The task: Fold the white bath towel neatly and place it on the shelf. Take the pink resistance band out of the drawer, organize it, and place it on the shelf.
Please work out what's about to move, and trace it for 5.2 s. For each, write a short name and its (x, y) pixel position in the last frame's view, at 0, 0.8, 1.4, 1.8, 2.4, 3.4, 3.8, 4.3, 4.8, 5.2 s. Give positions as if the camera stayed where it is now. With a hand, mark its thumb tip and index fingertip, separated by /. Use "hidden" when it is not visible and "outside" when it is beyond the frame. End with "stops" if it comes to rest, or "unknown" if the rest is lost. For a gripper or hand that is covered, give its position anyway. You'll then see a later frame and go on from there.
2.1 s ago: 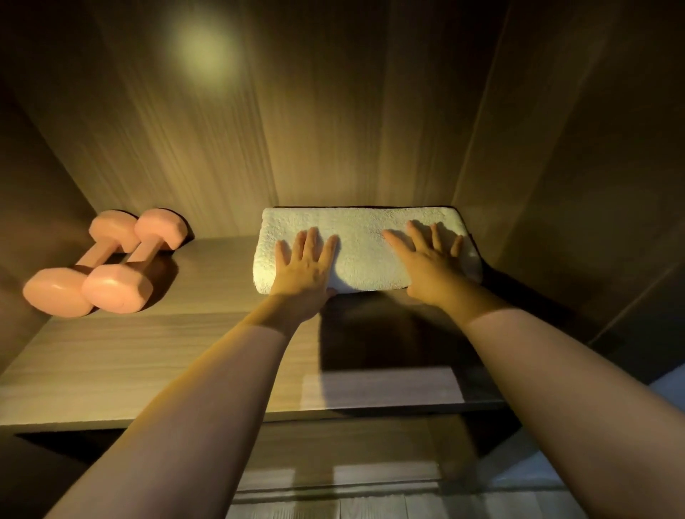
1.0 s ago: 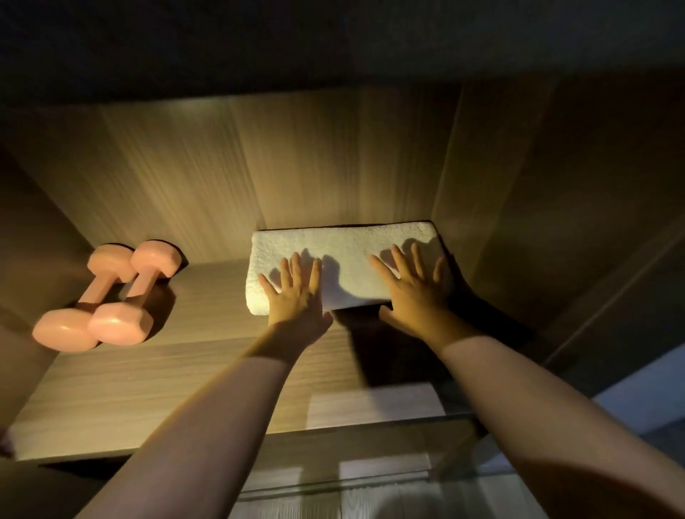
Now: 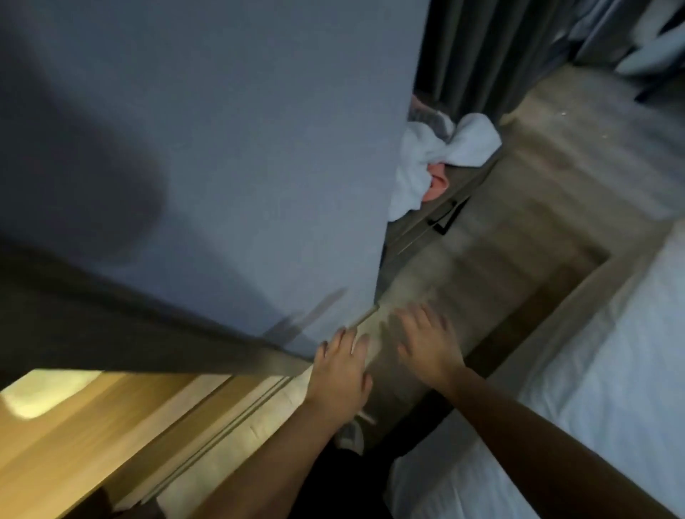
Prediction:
wooden nightstand drawer: (433, 219) (433, 219) (444, 222) (460, 250) (465, 255) (466, 246) stops
pink resistance band with heart-shaped handles: hidden hidden (489, 177) (489, 177) (489, 177) (488, 205) (502, 192) (533, 167) (496, 253) (376, 371)
left hand: (368, 376)/(365, 338) (432, 217)/(434, 187) (436, 218)/(428, 192) (435, 223)/(431, 190) (433, 222)/(429, 194) (456, 210)/(460, 204) (467, 208)/(472, 203) (487, 177)/(496, 167) (431, 278)/(433, 257) (330, 389)/(336, 393)
right hand: (396, 340)/(396, 308) (452, 236)/(453, 212) (460, 251)/(449, 225) (501, 249)/(492, 253) (504, 263)/(504, 267) (500, 219)/(500, 221) (512, 203)/(511, 206) (548, 187)/(539, 192) (520, 233)/(508, 239) (410, 333)/(402, 332)

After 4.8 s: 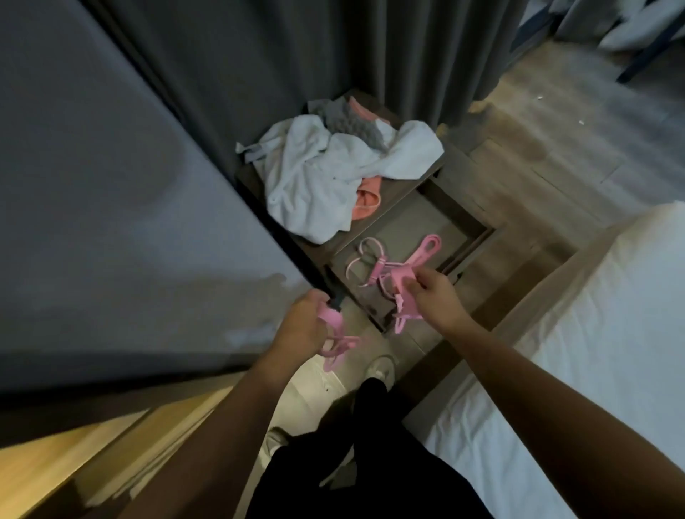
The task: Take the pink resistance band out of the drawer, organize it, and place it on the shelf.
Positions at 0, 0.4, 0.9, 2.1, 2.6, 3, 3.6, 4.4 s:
pink resistance band with heart-shaped handles: (369, 310) (236, 437) outside outside outside outside outside outside
left hand: (320, 327)/(327, 302) (210, 444)/(215, 447) outside outside outside outside outside outside
right hand: (408, 280)/(400, 284) (290, 387)/(286, 384) outside outside outside outside outside outside

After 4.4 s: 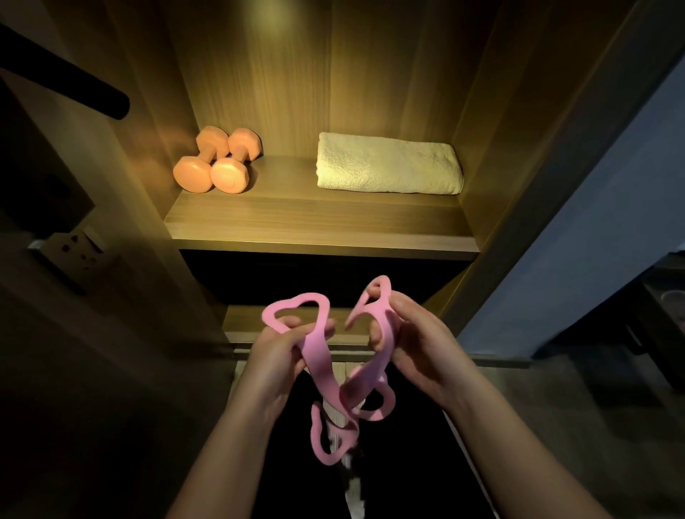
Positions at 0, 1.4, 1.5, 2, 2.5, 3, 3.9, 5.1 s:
pink resistance band with heart-shaped handles: (340, 369) (352, 343) (348, 336) (370, 302) (373, 247) (387, 259) (395, 189) (370, 249)
left hand: (313, 333)/(314, 322) (350, 271)/(346, 242) (356, 262)/(356, 230) (371, 195)/(395, 177) (411, 124)/(400, 137) (402, 131)/(400, 140) (345, 252)/(349, 237) (251, 258)/(254, 260)
right hand: (380, 303)/(361, 296) (390, 284)/(400, 240) (389, 272)/(385, 235) (407, 205)/(400, 182) (415, 162)/(403, 145) (419, 152)/(413, 162) (488, 80)/(481, 103) (495, 222)/(487, 230)

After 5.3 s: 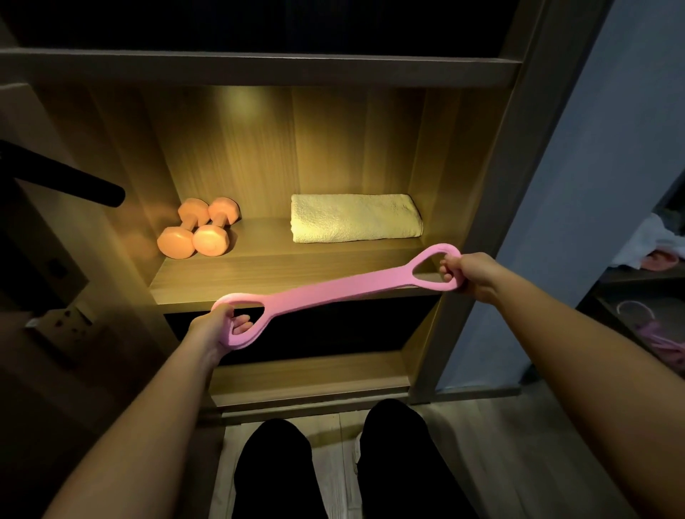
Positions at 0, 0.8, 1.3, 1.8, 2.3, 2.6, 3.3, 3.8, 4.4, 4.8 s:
pink resistance band with heart-shaped handles: (340, 291) (340, 351) (337, 349) (324, 358) (327, 345) (322, 327) (310, 329) (308, 317) (281, 241) (253, 232)
left hand: (236, 311)/(239, 313) (309, 318)/(319, 320) (329, 332)/(335, 333) (335, 334)/(330, 341) (334, 322)/(330, 303) (318, 301)/(311, 295) (298, 295)/(300, 270) (296, 291)/(299, 256) (274, 279)/(264, 278) (247, 254)/(234, 244)
right hand: (446, 261)/(440, 269) (359, 314)/(358, 319) (342, 333)/(341, 331) (339, 357)/(342, 336) (343, 331)/(326, 305) (333, 307)/(331, 286) (313, 301)/(316, 291) (315, 293)/(315, 281) (298, 216)/(302, 218) (266, 210)/(269, 215)

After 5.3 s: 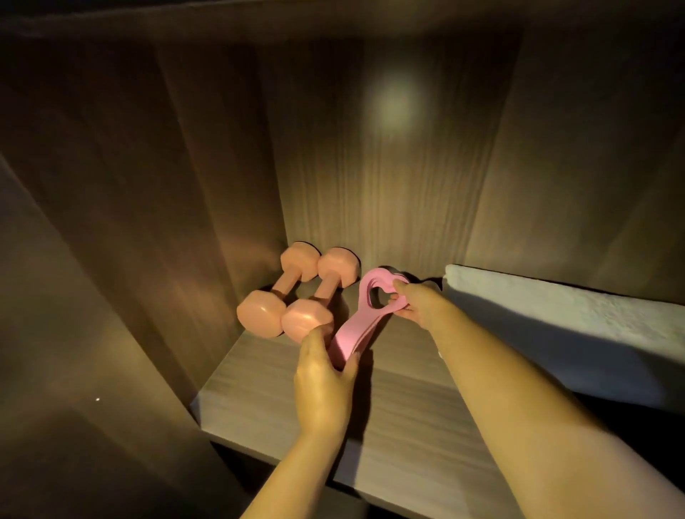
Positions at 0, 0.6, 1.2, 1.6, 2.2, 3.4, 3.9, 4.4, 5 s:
left hand: (356, 352)/(333, 327) (364, 350)/(344, 337) (350, 355)/(358, 324) (340, 359)/(360, 328) (400, 401)/(378, 344) unknown
right hand: (389, 285)/(392, 291) (384, 279)/(392, 289) (392, 278)/(393, 280) (391, 274)/(387, 278) (476, 379)/(482, 325) unknown

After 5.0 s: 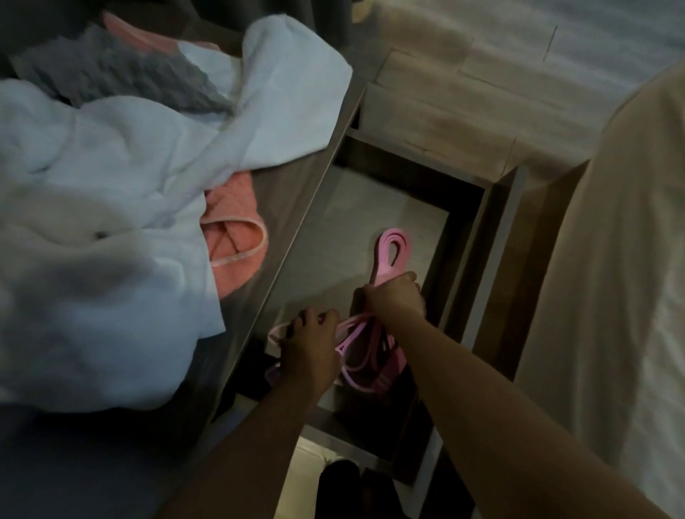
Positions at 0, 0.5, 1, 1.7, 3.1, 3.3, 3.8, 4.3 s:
wooden nightstand drawer: (375, 305) (375, 305) (373, 291) (331, 262) (300, 260) stops
pink jump rope: (337, 353) (373, 383) (437, 510) (312, 502) outside outside hidden hidden
folded pink loop band with sleeve: (385, 289) (442, 263) (509, 358) (374, 338) (459, 366) outside hidden hidden
left hand: (337, 349)/(331, 322) (368, 378)/(356, 340) (411, 494)/(406, 440) (280, 496)/(276, 475) outside outside unknown
right hand: (365, 291)/(398, 280) (421, 263)/(447, 252) (488, 335)/(488, 339) (356, 316)/(358, 319) (409, 379)/(466, 306) outside/(580, 518) unknown

